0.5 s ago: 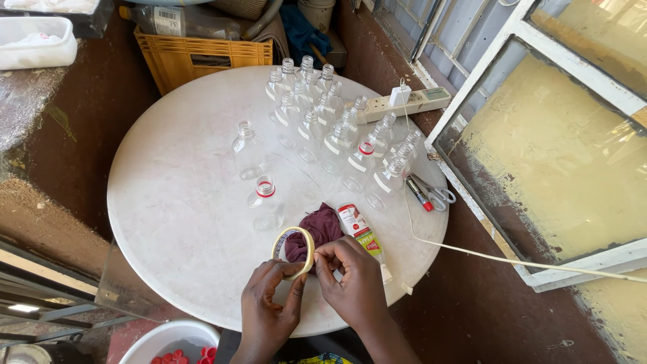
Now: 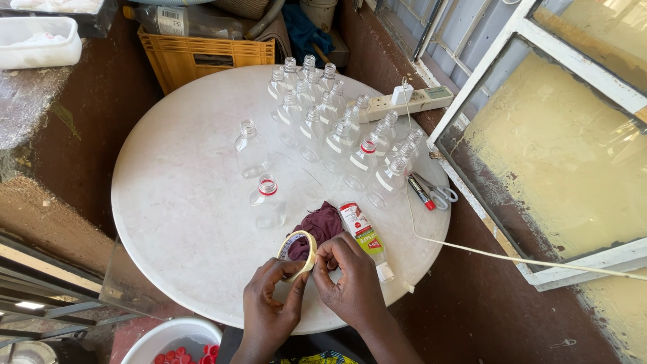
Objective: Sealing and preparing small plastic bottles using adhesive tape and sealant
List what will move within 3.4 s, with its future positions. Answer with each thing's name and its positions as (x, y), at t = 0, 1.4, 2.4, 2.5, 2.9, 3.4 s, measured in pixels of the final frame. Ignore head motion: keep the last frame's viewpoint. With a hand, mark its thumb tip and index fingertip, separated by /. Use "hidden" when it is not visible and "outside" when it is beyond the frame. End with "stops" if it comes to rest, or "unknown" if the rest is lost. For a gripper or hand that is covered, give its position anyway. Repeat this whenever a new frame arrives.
roll of masking tape: (297, 255) (291, 259) (285, 262) stops
right hand: (321, 260)/(323, 262) (323, 269)/(323, 266) (306, 261)/(307, 257) (309, 263)/(307, 258) (311, 268)/(308, 266) (311, 268)/(309, 271)

